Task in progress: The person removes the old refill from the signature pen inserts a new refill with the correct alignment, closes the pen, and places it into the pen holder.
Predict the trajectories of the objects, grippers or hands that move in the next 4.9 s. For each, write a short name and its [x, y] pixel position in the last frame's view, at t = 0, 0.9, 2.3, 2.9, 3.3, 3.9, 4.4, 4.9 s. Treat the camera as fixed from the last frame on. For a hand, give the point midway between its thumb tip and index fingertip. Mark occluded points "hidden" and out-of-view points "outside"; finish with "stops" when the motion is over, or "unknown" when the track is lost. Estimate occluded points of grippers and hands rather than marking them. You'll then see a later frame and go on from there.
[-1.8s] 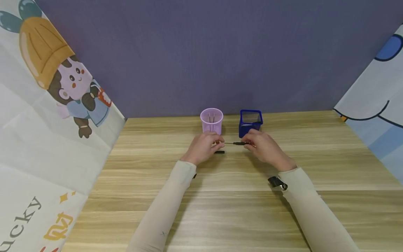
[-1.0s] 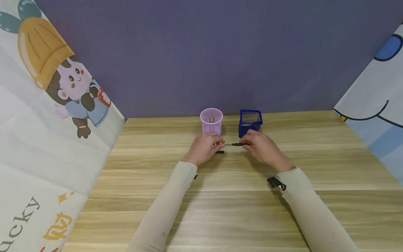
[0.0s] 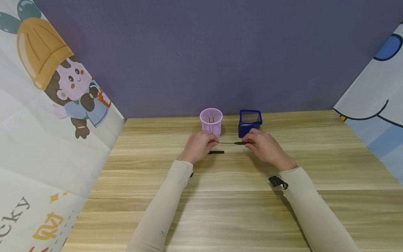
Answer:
thin pen refill: [227, 143] [223, 138] [211, 150] stops
left hand: [220, 144] [215, 139] [204, 150] [205, 151] [205, 151] [206, 136] [208, 124] [210, 118]

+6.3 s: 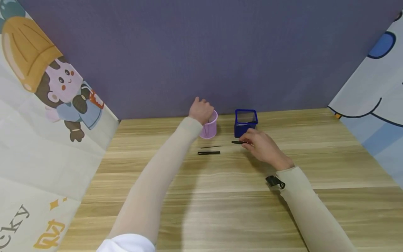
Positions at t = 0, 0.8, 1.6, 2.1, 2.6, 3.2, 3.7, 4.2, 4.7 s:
thin pen refill: [205, 127] hidden [199, 116] [207, 130] [212, 140] [214, 142] [216, 143] stops
left hand: [209, 115] [206, 113] [192, 119] [199, 135] [204, 141] [206, 144] [207, 145] stops

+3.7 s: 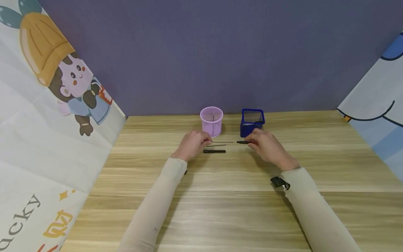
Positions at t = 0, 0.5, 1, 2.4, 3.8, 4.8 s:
black pen grip section: [244, 142] [243, 142] [243, 143] [239, 145] [236, 147] [234, 147]
left hand: [213, 143] [214, 144] [214, 144] [217, 148] [220, 150] [220, 150]
right hand: [249, 143] [248, 143] [248, 143] [246, 145] [243, 147] [242, 148]

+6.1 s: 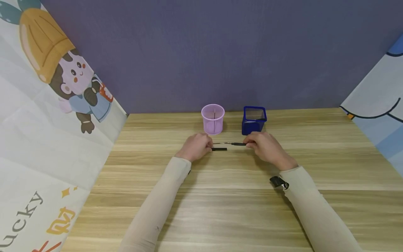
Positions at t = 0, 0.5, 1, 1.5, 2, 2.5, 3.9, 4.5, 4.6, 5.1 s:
black pen barrel: [218, 149] [218, 148] [216, 144] [214, 141] [216, 142] [218, 142] [222, 143] stops
left hand: [213, 149] [212, 150] [210, 146] [209, 143] [210, 143] [213, 143] [217, 144] stops

